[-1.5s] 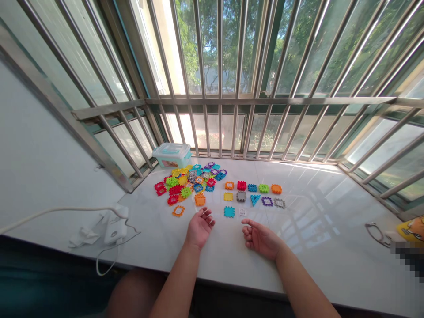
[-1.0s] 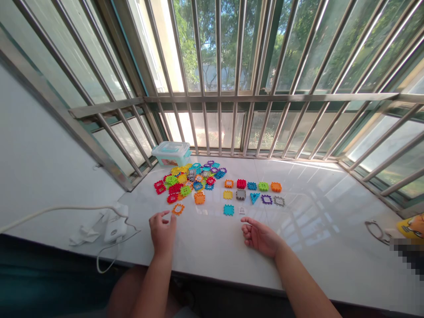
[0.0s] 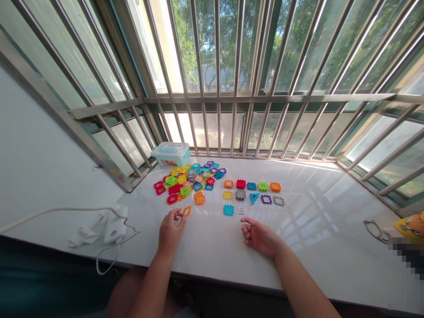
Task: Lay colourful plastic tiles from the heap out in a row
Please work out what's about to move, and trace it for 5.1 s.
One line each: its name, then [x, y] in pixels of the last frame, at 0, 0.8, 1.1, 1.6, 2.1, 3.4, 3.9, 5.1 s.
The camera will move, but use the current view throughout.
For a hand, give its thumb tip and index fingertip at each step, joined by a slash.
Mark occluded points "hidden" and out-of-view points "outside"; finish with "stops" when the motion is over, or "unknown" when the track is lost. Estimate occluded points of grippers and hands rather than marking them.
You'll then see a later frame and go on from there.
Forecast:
orange tile with white window: [186, 212] [185, 216] [185, 216] [183, 220] [185, 218] [228, 216] [230, 218] [234, 217]
left hand: [184, 216]/[180, 211] [184, 216]/[182, 212] [184, 218]/[183, 214] [182, 220]/[183, 217] [187, 215]/[186, 215] [234, 223]/[231, 216] [235, 226]/[230, 214] [236, 225]/[231, 210]

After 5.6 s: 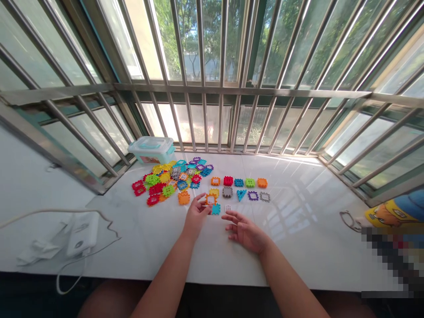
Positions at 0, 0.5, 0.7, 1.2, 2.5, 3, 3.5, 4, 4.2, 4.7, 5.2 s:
orange tile with white window: [211, 200] [210, 175] [213, 177] stops
dark blue square tile: [182, 185] [182, 185] [182, 185] [182, 185] [182, 185] [182, 185] [182, 185] [182, 184] [183, 185] [224, 205] [223, 213]
left hand: [212, 205]/[206, 194] [210, 178]/[206, 171] [213, 179]/[210, 172] [215, 181]/[213, 175] [214, 183]/[213, 178] [201, 179]/[203, 176] [183, 188]/[183, 188] [185, 187]/[183, 186] [187, 184]/[183, 183] [224, 205]/[222, 201] [226, 213]/[222, 209]
right hand: [237, 225]/[228, 213] [237, 224]/[227, 213] [236, 225]/[226, 215] [236, 225]/[225, 216] [235, 223]/[225, 216] [236, 221]/[225, 215] [236, 220]/[226, 214] [236, 219]/[226, 213] [236, 219]/[226, 213] [233, 216]/[238, 215] [225, 223]/[223, 209]

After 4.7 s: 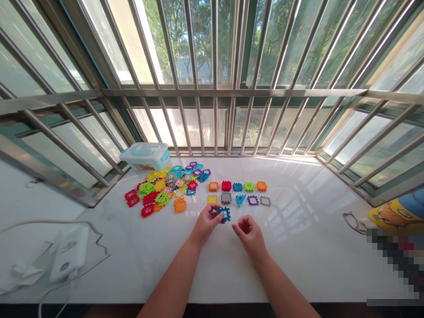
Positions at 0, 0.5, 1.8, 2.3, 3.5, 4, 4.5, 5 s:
dark blue square tile: [223, 214] [223, 223] [237, 185] [236, 185] [232, 184] [232, 184] hidden hidden
dark blue square tile: [191, 192] [191, 192] [191, 192] [191, 192] [192, 201] [193, 203] [211, 182] [238, 184]
left hand: [223, 214]/[221, 208] [226, 222]/[222, 218] [184, 195]/[185, 200] [184, 195]/[185, 200] [203, 221]/[194, 230] [205, 220]/[195, 228] [206, 220]/[198, 227] [209, 219]/[204, 225]
right hand: [233, 226]/[238, 224] [224, 233]/[222, 219] [239, 190]/[235, 184] [240, 190]/[234, 185] [196, 207]/[194, 203] [197, 208]/[195, 205] [214, 187]/[209, 178] [243, 187]/[237, 178]

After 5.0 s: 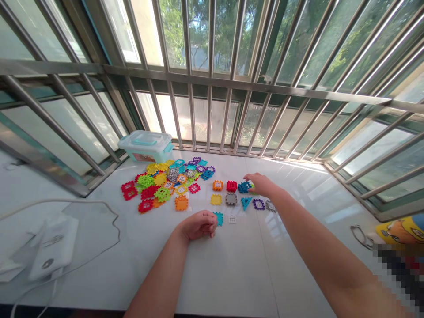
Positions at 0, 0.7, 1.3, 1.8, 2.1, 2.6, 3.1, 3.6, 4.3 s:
right hand: [250, 190]/[244, 180] [248, 191]/[241, 182] [246, 191]/[241, 185] [244, 191]/[241, 183] [243, 191]/[242, 184] stops

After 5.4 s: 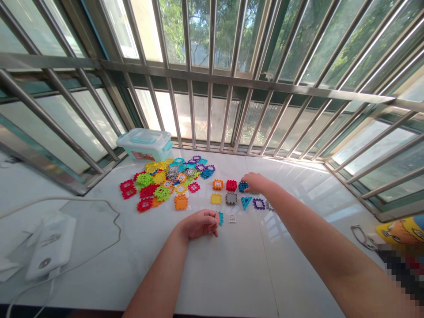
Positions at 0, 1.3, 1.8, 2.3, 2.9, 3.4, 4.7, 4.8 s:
solid orange square tile: [180, 203] [180, 203] [180, 203] [179, 214] [187, 225] [193, 239] [224, 259] [224, 261]
left hand: [217, 223]/[215, 226] [207, 218]/[204, 222] [176, 213]/[176, 203] [175, 226]/[177, 224] [183, 238]/[185, 230] [190, 250]/[190, 250] [180, 265]/[175, 274] [180, 265]/[175, 275]
right hand: [245, 191]/[242, 183] [259, 244]/[263, 253] [259, 245]/[263, 252] [260, 245]/[263, 253] [259, 245]/[263, 253] [207, 259]/[208, 240] [228, 275]/[228, 247] [228, 275]/[227, 249]

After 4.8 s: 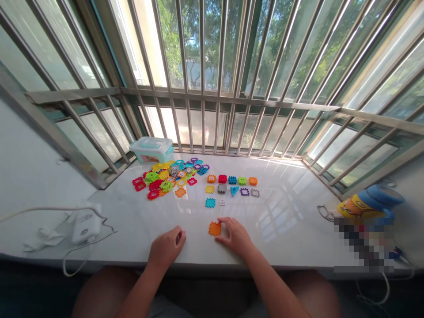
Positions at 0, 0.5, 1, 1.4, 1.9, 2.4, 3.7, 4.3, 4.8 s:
solid orange square tile: [215, 229] [218, 223] [219, 223] [235, 213] [243, 201] [254, 178] stops
right hand: [217, 238]/[217, 220] [222, 232]/[220, 216] [222, 230]/[223, 215] [232, 220]/[236, 206] [241, 204]/[247, 196] [252, 178]/[258, 173] stops

